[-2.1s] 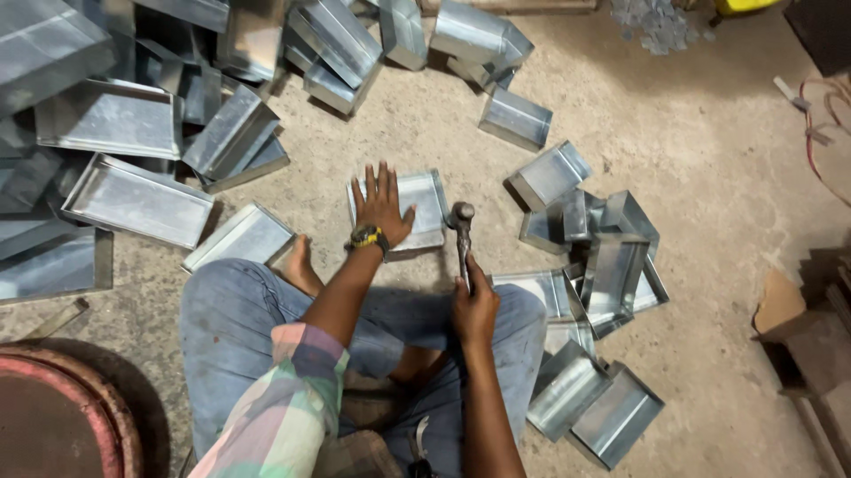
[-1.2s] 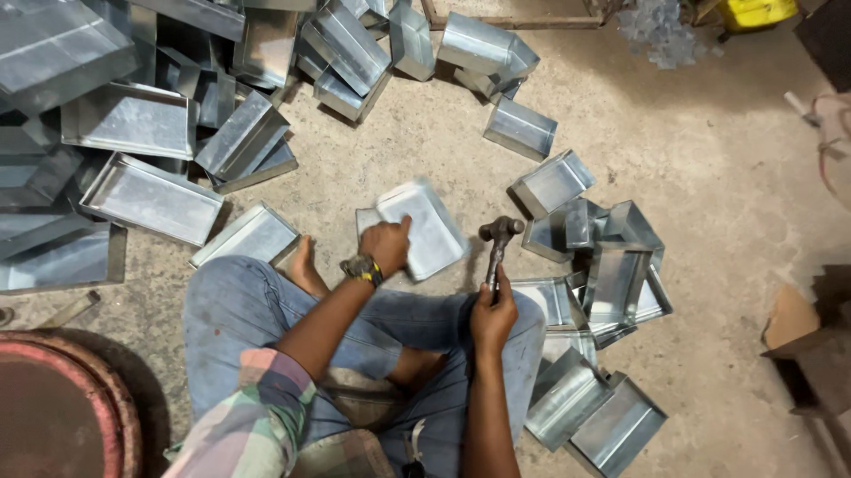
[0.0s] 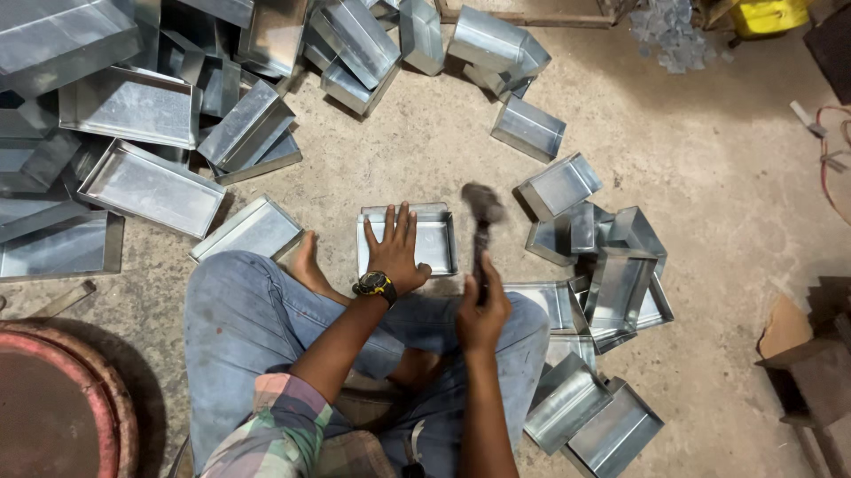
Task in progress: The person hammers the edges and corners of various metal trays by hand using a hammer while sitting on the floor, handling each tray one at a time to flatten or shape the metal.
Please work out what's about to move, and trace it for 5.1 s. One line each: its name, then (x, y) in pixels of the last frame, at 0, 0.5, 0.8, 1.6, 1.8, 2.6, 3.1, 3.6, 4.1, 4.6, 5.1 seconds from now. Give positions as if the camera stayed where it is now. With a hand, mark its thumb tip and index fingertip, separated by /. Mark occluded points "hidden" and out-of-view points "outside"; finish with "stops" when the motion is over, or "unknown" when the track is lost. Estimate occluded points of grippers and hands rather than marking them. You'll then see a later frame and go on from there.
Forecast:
ball-peen hammer: (481, 239) (505, 252) (621, 257) (477, 250) (534, 254) (493, 244) (388, 238) (512, 230) (518, 236) (530, 227) (494, 243)
shallow sheet-metal tray: (406, 244) (416, 226) (414, 221) (411, 221) (411, 217) (420, 218) (426, 217) (402, 224) (415, 219) (398, 218) (401, 220)
left hand: (422, 269)/(409, 212) (413, 201)/(415, 202) (423, 237)/(419, 206) (419, 230)/(417, 205) (394, 228)/(388, 187) (372, 238)/(362, 211) (378, 234)/(363, 207) (400, 208)/(403, 200) (373, 225)/(373, 198) (399, 231)/(395, 209) (393, 222)/(395, 207)
right hand: (470, 278)/(485, 255) (494, 289)/(513, 265) (567, 301)/(625, 281) (481, 284)/(501, 263) (514, 299)/(539, 271) (464, 280)/(491, 251) (401, 272)/(410, 236) (491, 287)/(520, 250) (498, 290)/(529, 256) (502, 270)/(532, 246) (478, 286)/(497, 260)

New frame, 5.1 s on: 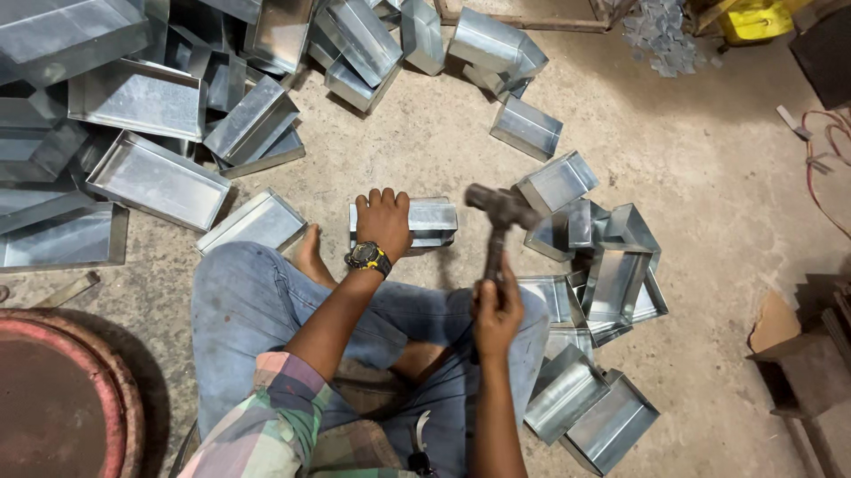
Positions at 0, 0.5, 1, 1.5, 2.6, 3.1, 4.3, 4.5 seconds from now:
ball-peen hammer: (497, 239) (538, 237) (443, 218) (451, 231) (513, 269) (494, 283) (505, 301) (495, 281)
shallow sheet-metal tray: (404, 218) (438, 212) (441, 211) (428, 212) (409, 221) (422, 227) hidden hidden
left hand: (397, 220)/(399, 205) (400, 236)/(394, 212) (405, 237)/(394, 215) (399, 234)/(391, 215) (413, 228)/(415, 199) (376, 238)/(367, 222) (293, 139)/(290, 148) (348, 217)/(349, 218)
right hand: (482, 281)/(501, 255) (518, 297)/(543, 261) (464, 269)/(466, 235) (457, 283)/(464, 252) (503, 311)/(519, 288) (481, 314)/(499, 292) (490, 313)/(506, 300) (481, 300)/(502, 288)

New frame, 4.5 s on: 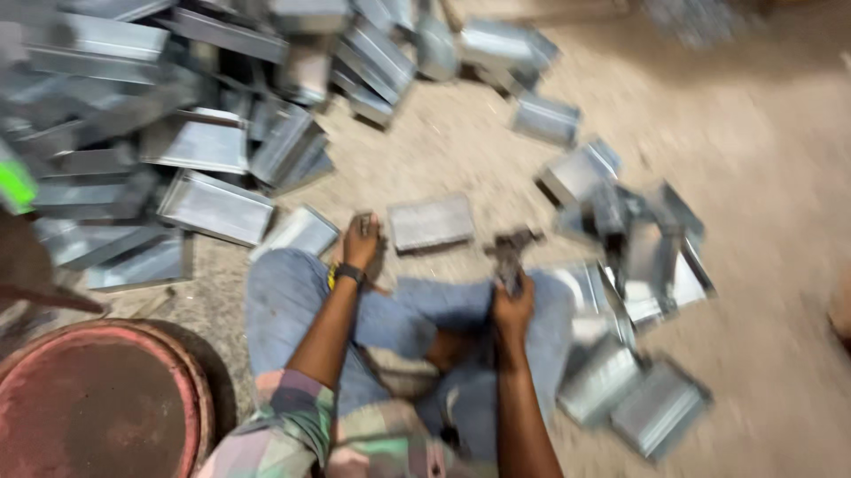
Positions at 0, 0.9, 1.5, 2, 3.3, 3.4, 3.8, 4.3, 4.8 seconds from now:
ball-peen hammer: (511, 263) (650, 387) (379, 289) (388, 294) (436, 286) (430, 287) (416, 281) (421, 270) (544, 239)
rectangular sheet-metal tray: (598, 378) (598, 378) (598, 378) (598, 378) (642, 289) (609, 239) (547, 189) (430, 226) (437, 231)
deep sheet-metal tray: (660, 409) (660, 409) (660, 409) (660, 409) (669, 310) (624, 243) (586, 169) stops
shallow sheet-metal tray: (565, 292) (565, 292) (565, 292) (522, 198) (494, 185) stops
shallow sheet-metal tray: (586, 328) (586, 328) (600, 346) (508, 253) (509, 242) stops
left hand: (365, 213)/(368, 215) (627, 290)/(629, 296) (316, 234)/(376, 253) (330, 239)/(398, 246) (391, 222)/(433, 243) (389, 226)/(431, 246) (367, 227)/(412, 238) (374, 221)/(418, 227) (411, 211)/(378, 210)
right hand: (498, 283)/(519, 270) (605, 407)/(634, 399) (548, 305)/(592, 328) (527, 246)/(541, 241) (616, 306)/(630, 313) (590, 260)/(601, 273) (535, 234)/(540, 234) (461, 253)/(453, 249) (525, 267)/(525, 278)

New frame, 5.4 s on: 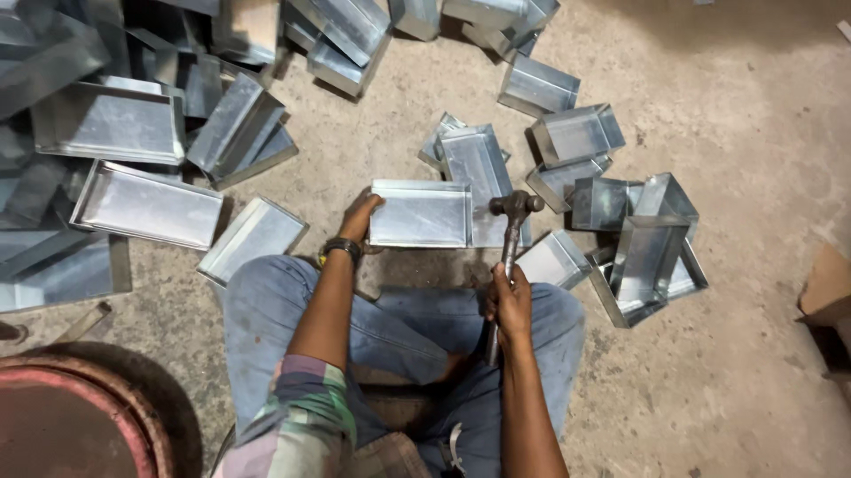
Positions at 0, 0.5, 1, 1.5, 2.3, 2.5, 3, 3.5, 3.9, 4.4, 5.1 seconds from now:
ball-peen hammer: (512, 236) (526, 239) (501, 244) (514, 248) (502, 247) (533, 256) (491, 249) (544, 260) (484, 237) (603, 257) (541, 244)
rectangular sheet-metal tray: (420, 214) (397, 202) (385, 189) (378, 246) (376, 259) (370, 247) (364, 236) (363, 256) (376, 250) (384, 242) (367, 228)
left hand: (380, 201)/(370, 191) (434, 201)/(410, 161) (427, 203)/(406, 157) (427, 251)/(409, 198) (435, 234)/(419, 184) (439, 225)/(420, 172) (436, 224)/(421, 177) (433, 258)/(416, 221) (419, 223)/(420, 197) (421, 230)/(416, 199) (417, 212)/(412, 197)
right hand: (500, 268)/(496, 280) (500, 283)/(497, 287) (484, 280)/(487, 289) (483, 279)/(485, 285) (493, 278)/(492, 292) (504, 297)/(500, 307) (484, 289)/(489, 294) (499, 288)/(498, 291) (477, 273)/(488, 284) (554, 306)/(535, 294) (524, 281)/(509, 294)

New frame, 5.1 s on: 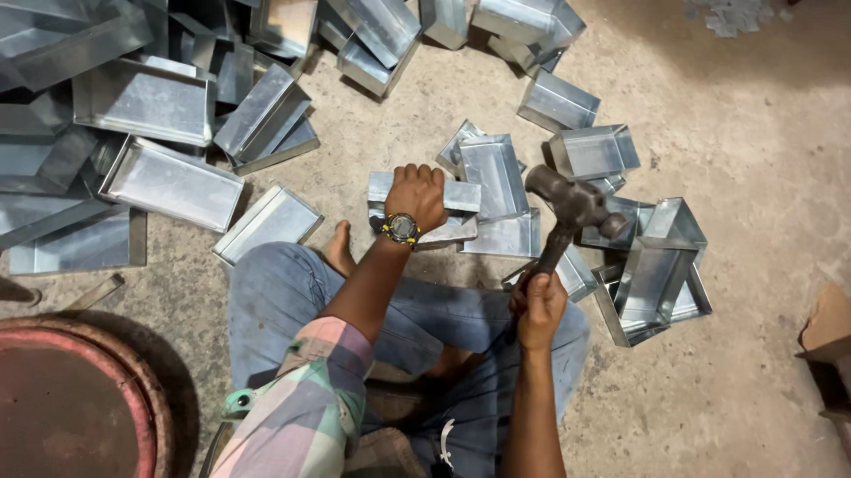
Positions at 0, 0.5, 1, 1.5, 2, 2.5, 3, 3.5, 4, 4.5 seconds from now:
ball-peen hammer: (560, 236) (508, 222) (518, 217) (503, 217) (551, 226) (517, 220) (480, 220) (544, 240) (547, 224) (449, 195)
rectangular sheet-metal tray: (424, 195) (422, 192) (420, 186) (416, 188) (463, 188) (466, 191) (453, 190) (423, 200) (453, 191) (454, 185)
left hand: (435, 195)/(432, 180) (433, 192)/(428, 180) (430, 191)/(426, 176) (432, 191)/(424, 173) (435, 213)/(415, 181) (438, 212)/(419, 185) (431, 211)/(414, 187) (436, 197)/(439, 176) (398, 207)/(387, 182) (410, 208)/(397, 189)
right hand: (540, 270)/(523, 282) (503, 258)/(496, 275) (513, 258)/(501, 274) (499, 249)/(490, 266) (522, 285)/(516, 293) (500, 270)/(503, 287) (486, 265)/(494, 283) (543, 283)/(526, 301) (505, 279)/(496, 277) (467, 249)/(482, 259)

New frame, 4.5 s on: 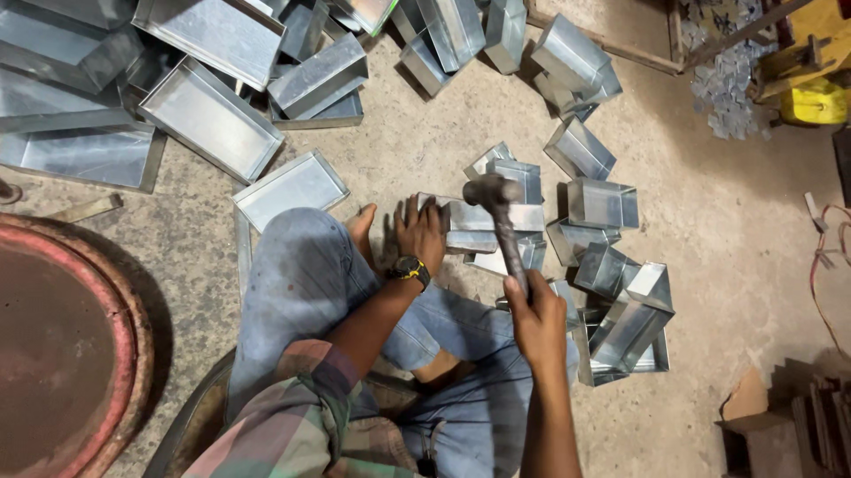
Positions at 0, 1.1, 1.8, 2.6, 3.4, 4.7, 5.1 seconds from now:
ball-peen hammer: (504, 228) (583, 266) (604, 284) (580, 280) (571, 293) (543, 273) (552, 283)
rectangular sheet-metal tray: (489, 219) (476, 222) (465, 217) (457, 221) (460, 221) (419, 161) hidden
left hand: (442, 228)/(434, 206) (475, 208)/(481, 197) (463, 217)/(471, 203) (463, 220)/(468, 212) (465, 218)/(469, 210) (415, 129)/(408, 127) (314, 5)/(314, 7)
right hand: (509, 283)/(516, 296) (552, 318)/(561, 301) (577, 329)/(590, 307) (545, 322)/(559, 301) (535, 324)/(553, 305) (528, 302)/(532, 291) (535, 310)/(539, 299)

